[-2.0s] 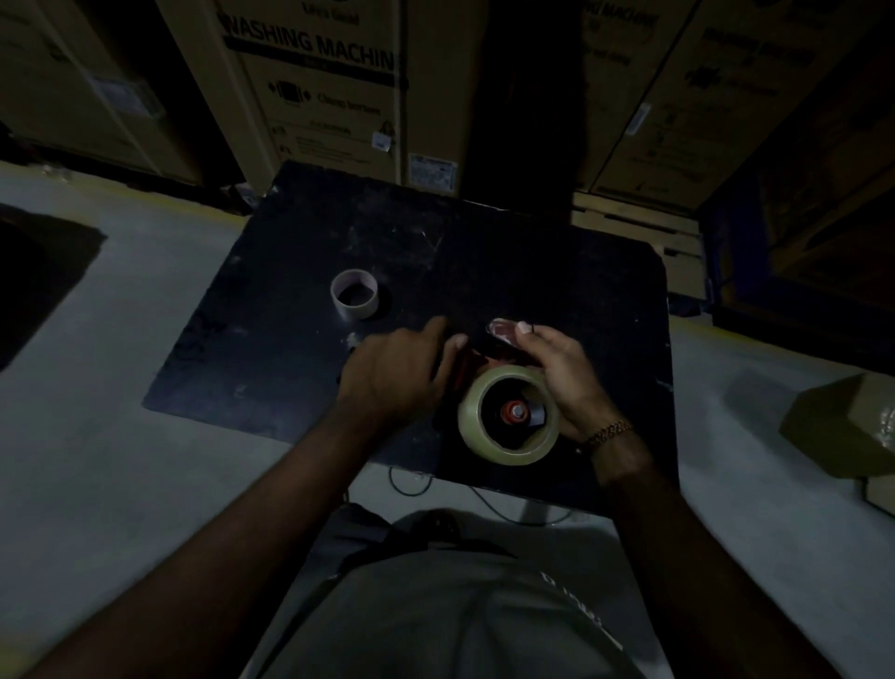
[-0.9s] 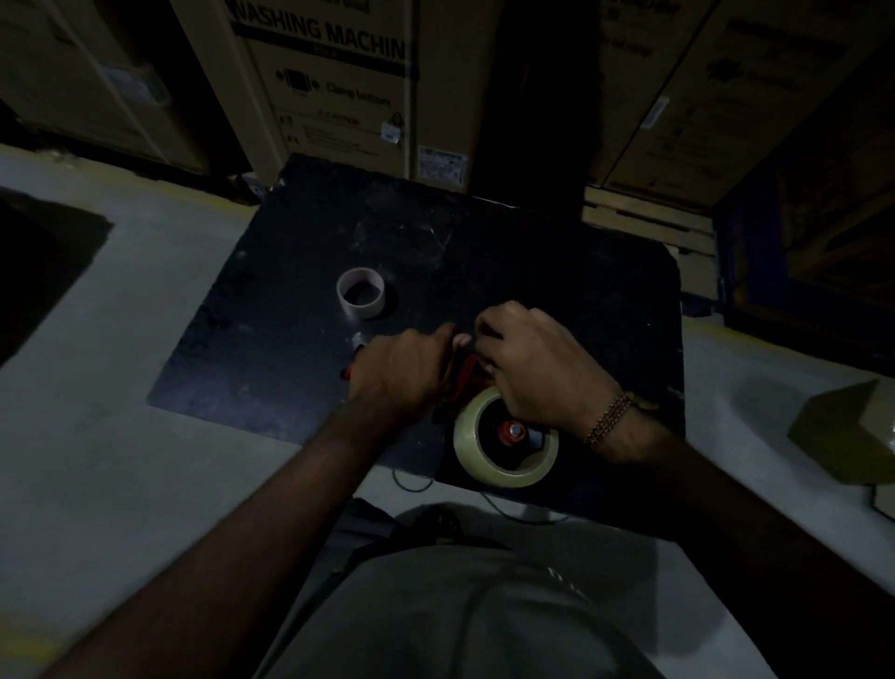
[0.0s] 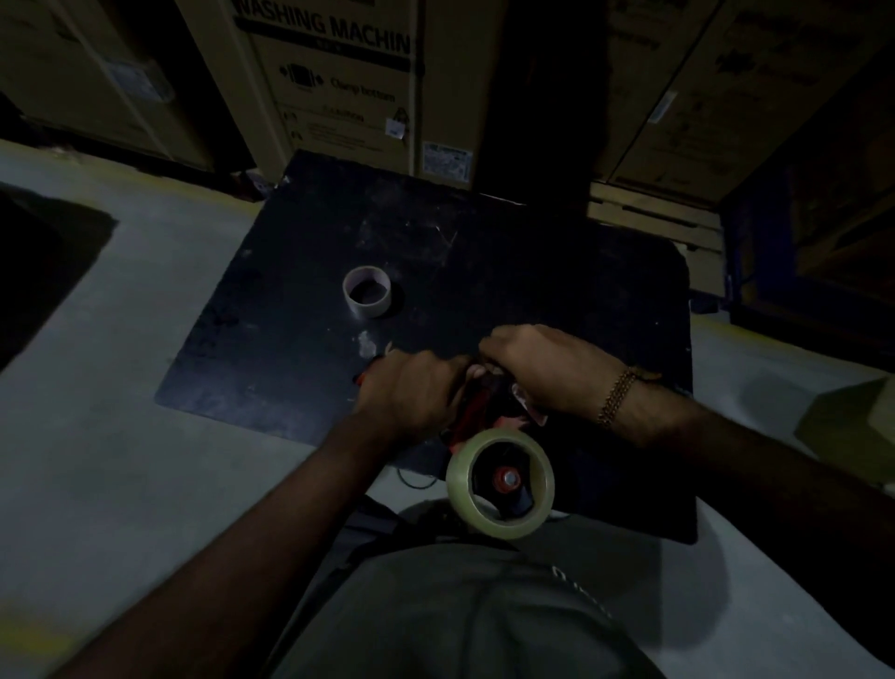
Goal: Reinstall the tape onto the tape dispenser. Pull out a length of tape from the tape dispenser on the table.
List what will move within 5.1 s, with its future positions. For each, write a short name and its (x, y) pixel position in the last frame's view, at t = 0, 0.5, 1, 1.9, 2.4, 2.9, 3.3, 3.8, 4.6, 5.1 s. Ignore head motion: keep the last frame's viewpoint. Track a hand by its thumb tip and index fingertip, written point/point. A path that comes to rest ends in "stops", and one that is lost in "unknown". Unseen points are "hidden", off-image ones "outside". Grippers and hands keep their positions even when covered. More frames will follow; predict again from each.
red tape dispenser with clear tape roll: (478, 437) (486, 423) (469, 420) (468, 387) (417, 360) (379, 332) (408, 321) (451, 330) (492, 360) (505, 442)
left hand: (483, 373)/(475, 361) (482, 365)/(465, 359) (459, 366)/(445, 364) (449, 341)/(428, 347) (386, 298)/(379, 321) (336, 285)/(337, 306) (379, 349)/(378, 335) (420, 380)/(437, 356) (421, 374)/(427, 395) (472, 371)/(481, 424)
right hand: (510, 383)/(493, 368) (528, 349)/(521, 350) (571, 324)/(565, 333) (569, 321)/(564, 312) (532, 319)/(520, 327) (422, 338)/(430, 358) (440, 306)/(471, 311) (433, 325)/(445, 338) (482, 366)/(455, 382) (495, 464)/(477, 471)

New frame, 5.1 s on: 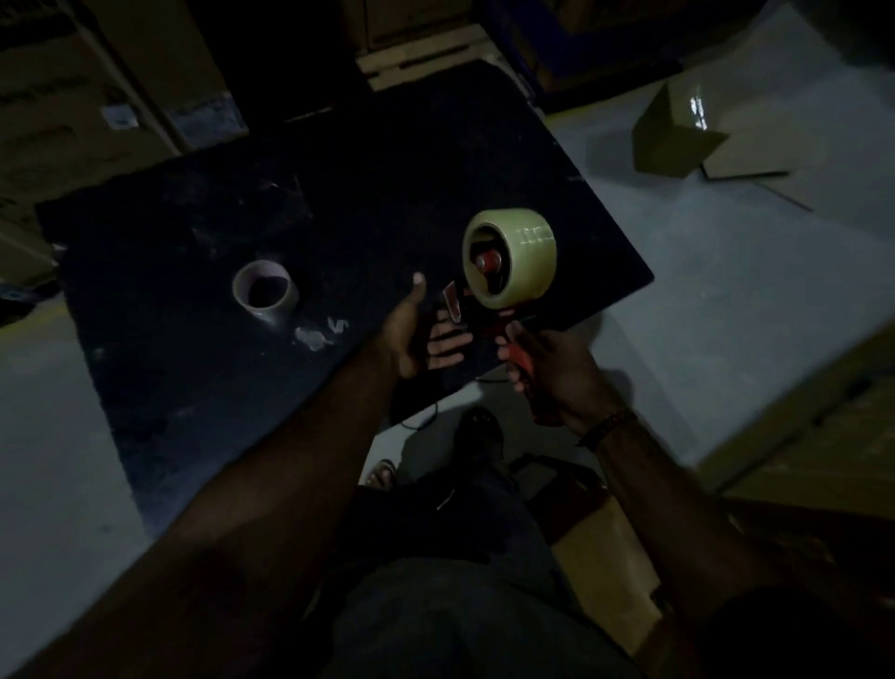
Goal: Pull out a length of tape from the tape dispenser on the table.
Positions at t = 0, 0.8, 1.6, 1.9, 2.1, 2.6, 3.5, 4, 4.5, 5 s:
red tape dispenser with clear tape roll: (506, 305) (554, 353) (546, 395) (552, 388) (550, 388) (554, 394) (557, 401) (537, 408) (544, 393) (549, 398)
left hand: (427, 278)/(465, 316) (492, 318)/(489, 313) (500, 311)/(493, 316) (496, 316)/(463, 300) (496, 314)/(445, 277) (498, 315)/(429, 267) stops
right hand: (514, 327)/(502, 346) (562, 378)/(558, 399) (558, 423)/(550, 419) (560, 415)/(551, 419) (559, 416)/(550, 411) (568, 431)/(557, 421) (565, 422)/(550, 425) (554, 428)/(542, 430) (557, 411)/(548, 402) (563, 422)/(548, 431)

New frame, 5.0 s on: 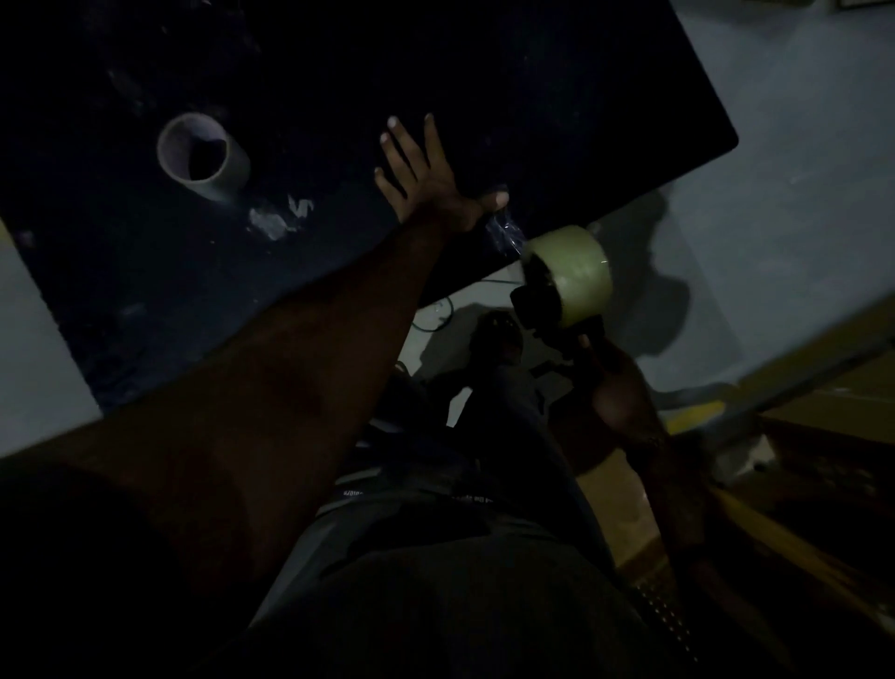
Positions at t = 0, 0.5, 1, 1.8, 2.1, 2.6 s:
red tape dispenser with clear tape roll: (565, 308) (554, 309) (602, 327) (545, 155) (461, 93) (398, 87)
left hand: (510, 199)/(421, 122) (510, 198)/(419, 122) (510, 196)/(420, 120) (392, 143)/(359, 152) (323, 124)/(302, 122) (231, 150)/(216, 147)
right hand: (579, 338)/(559, 348) (576, 340)/(561, 340) (610, 346)/(596, 375) (559, 170)/(553, 231) (462, 132)/(476, 172) (403, 99)/(412, 153)

